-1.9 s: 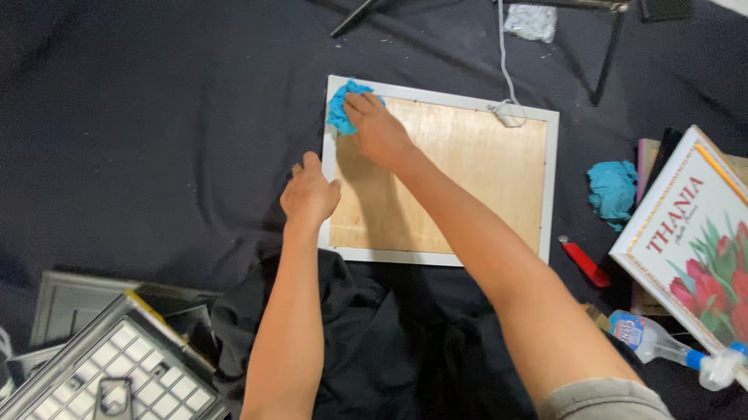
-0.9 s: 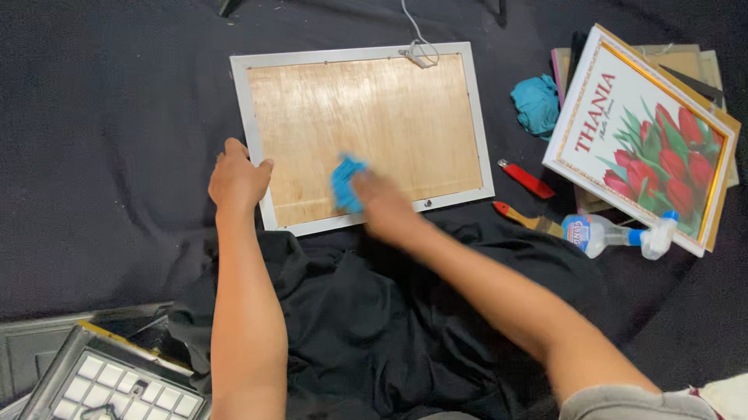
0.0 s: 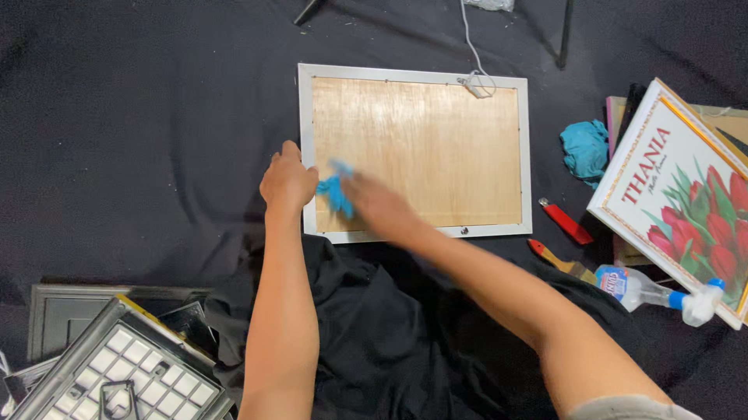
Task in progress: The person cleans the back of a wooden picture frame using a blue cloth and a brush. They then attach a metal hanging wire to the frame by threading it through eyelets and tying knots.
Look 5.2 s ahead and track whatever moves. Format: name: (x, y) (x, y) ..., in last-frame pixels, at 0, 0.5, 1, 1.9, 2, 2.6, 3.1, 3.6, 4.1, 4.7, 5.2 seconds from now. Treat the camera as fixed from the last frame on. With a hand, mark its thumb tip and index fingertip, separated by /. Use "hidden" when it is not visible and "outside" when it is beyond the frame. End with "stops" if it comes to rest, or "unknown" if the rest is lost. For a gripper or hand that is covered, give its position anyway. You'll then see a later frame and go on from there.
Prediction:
blue cloth: (337, 190) (394, 161) (504, 168) (408, 159) (480, 141) (569, 159) stops
paintbrush with red-tipped handle: (562, 264) (562, 264) (562, 264) (562, 264) (561, 263) (556, 263) (483, 210) (505, 179) (573, 196) (549, 154) (352, 73)
left hand: (313, 169)/(295, 157) (311, 176)/(292, 164) (312, 175)/(293, 164) (312, 177)/(291, 163) (311, 177)/(290, 162) (315, 173)/(289, 162) (314, 188)/(293, 168) (319, 186)/(291, 169) (318, 194)/(289, 182) (320, 191)/(289, 174) (322, 189)/(294, 174)
right hand: (353, 205)/(343, 182) (405, 185)/(399, 162) (478, 198)/(488, 174) (419, 186)/(421, 156) (475, 170)/(486, 147) (533, 262)/(551, 252) (508, 181)/(507, 182) (500, 177)/(500, 175) (562, 192)/(558, 190) (537, 155)/(535, 152) (361, 76)/(364, 76)

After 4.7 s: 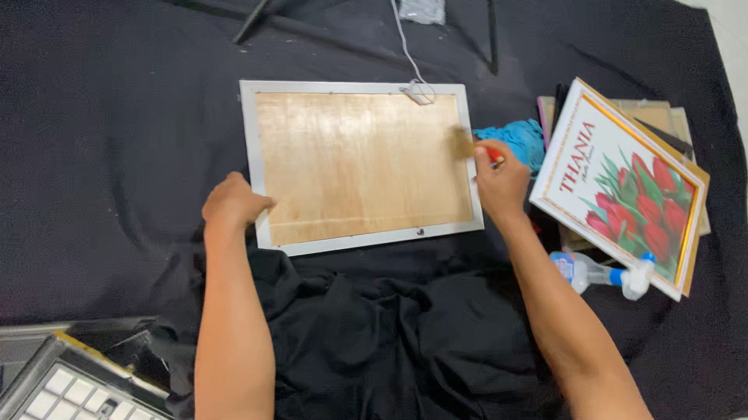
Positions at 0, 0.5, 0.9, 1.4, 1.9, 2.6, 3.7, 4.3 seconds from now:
paintbrush with red-tipped handle: (475, 147) (287, 87) (316, 92) (428, 119) (473, 123) (477, 205) (495, 204) (281, 210)
left hand: (273, 203)/(240, 189) (275, 200)/(245, 188) (274, 201)/(245, 189) (270, 203)/(242, 191) (271, 207)/(242, 197) (269, 204)/(238, 191) (269, 201)/(240, 182) (259, 169)/(236, 172)
right hand: (474, 150)/(473, 148) (299, 87)/(302, 87) (328, 70)/(330, 70) (444, 107)/(445, 108) (483, 116)/(485, 115) (489, 194)/(492, 193) (517, 187)/(520, 189) (288, 183)/(292, 188)

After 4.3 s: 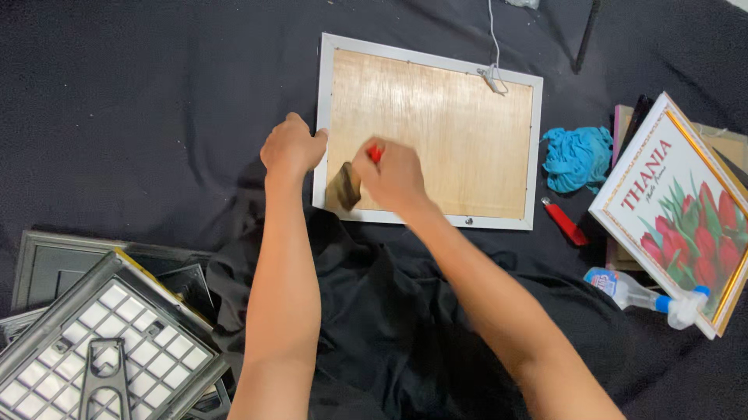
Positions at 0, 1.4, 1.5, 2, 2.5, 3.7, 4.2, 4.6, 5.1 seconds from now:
white picture frame with plywood back: (429, 134) (424, 149) (424, 148) (424, 145) (403, 136) stops
paintbrush with red-tipped handle: (354, 177) (584, 155) (583, 152) (577, 158) stops
gray hanging wire: (497, 50) (497, 50) (497, 50) (497, 50) (497, 50) (492, 149) (469, 210) (542, 195) (532, 173)
left hand: (324, 132)/(299, 131) (314, 141)/(297, 139) (322, 142)/(299, 139) (325, 130)/(298, 136) (309, 119)/(274, 128) (327, 116)/(313, 106) (462, 256)/(467, 225) (398, 222)/(393, 223) (450, 196)/(441, 191)
right hand: (359, 152)/(360, 158) (550, 183)/(555, 166) (545, 185)/(556, 169) (512, 169)/(533, 165) (504, 164)/(516, 162) (509, 185)/(502, 189) (476, 247)/(470, 244) (559, 195)/(556, 198) (504, 187)/(522, 153)

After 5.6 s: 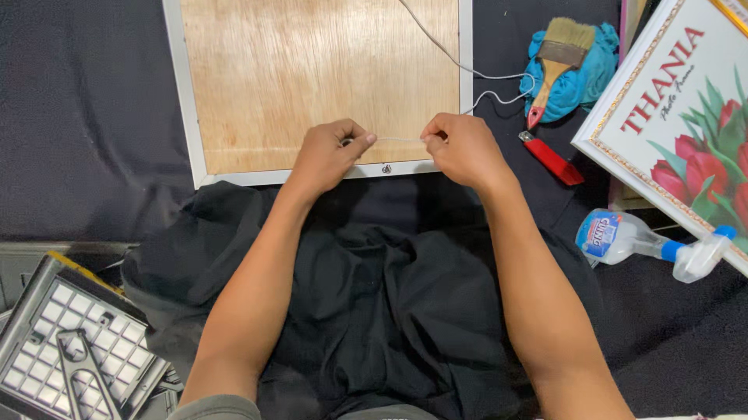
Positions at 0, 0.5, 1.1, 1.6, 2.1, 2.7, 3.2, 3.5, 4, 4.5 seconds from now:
gray hanging wire: (503, 93) (499, 94) (498, 97) (500, 100) (502, 101) (503, 102) (502, 101) (502, 101) (507, 101) (435, 134)
left hand: (371, 137)/(364, 147) (383, 143)/(376, 167) (379, 172)/(385, 176) (382, 173)/(388, 173) (382, 173)/(388, 178) (386, 176)/(388, 171) (387, 177)/(382, 168) (387, 171)/(383, 168) (364, 149)/(371, 152) (406, 197)/(400, 196)
right hand: (423, 140)/(423, 132) (402, 160)/(405, 156) (409, 167)/(414, 165) (403, 174)/(407, 170) (410, 165)/(414, 161) (402, 170)/(402, 165) (403, 172)/(396, 167) (402, 172)/(395, 168) (386, 182)/(387, 170) (486, 102)/(460, 111)

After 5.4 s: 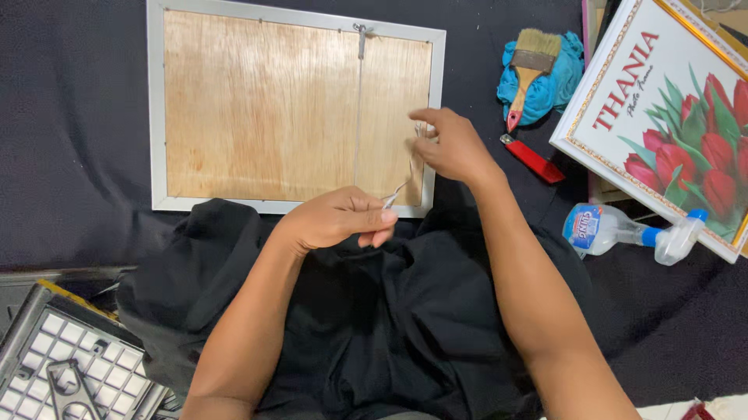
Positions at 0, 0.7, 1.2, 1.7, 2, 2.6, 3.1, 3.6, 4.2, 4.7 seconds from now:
gray hanging wire: (388, 201) (372, 148) (391, 165) (389, 161) (384, 166) (378, 143) (393, 152) (385, 146) stops
left hand: (395, 215)/(374, 245) (365, 166)/(347, 167) (374, 164)/(347, 173) (363, 170)/(359, 165) (364, 182)/(362, 177) (372, 162)/(368, 166) (388, 170)/(386, 174) (382, 156)/(380, 162) (387, 153)/(385, 157) (382, 154)/(379, 160)
right hand: (414, 139)/(409, 113) (451, 90)/(438, 104) (500, 70)/(478, 84) (502, 70)/(478, 81) (496, 69)/(472, 71) (465, 62)/(441, 61) (478, 71)/(455, 72) (418, 128)/(425, 89) (393, 152)/(393, 150) (396, 146)/(396, 146)

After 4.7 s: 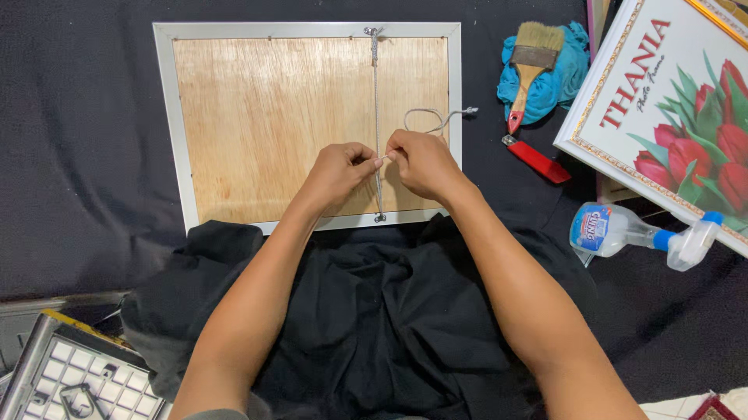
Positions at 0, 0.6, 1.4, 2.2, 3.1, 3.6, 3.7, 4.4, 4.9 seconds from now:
left hand: (378, 162)/(376, 168) (384, 160)/(382, 169) (387, 162)/(389, 161) (387, 156)/(387, 161) (380, 154)/(377, 155) (375, 152)/(373, 156) (374, 151)/(373, 157) (376, 153)/(375, 155) (377, 151)/(377, 152)
right hand: (392, 152)/(392, 152) (402, 141)/(402, 142) (401, 135)/(399, 138) (393, 137)/(392, 140) (373, 178)/(373, 176) (380, 166)/(387, 171) (379, 171)/(383, 175) (397, 154)/(407, 119) (381, 165)/(385, 161)

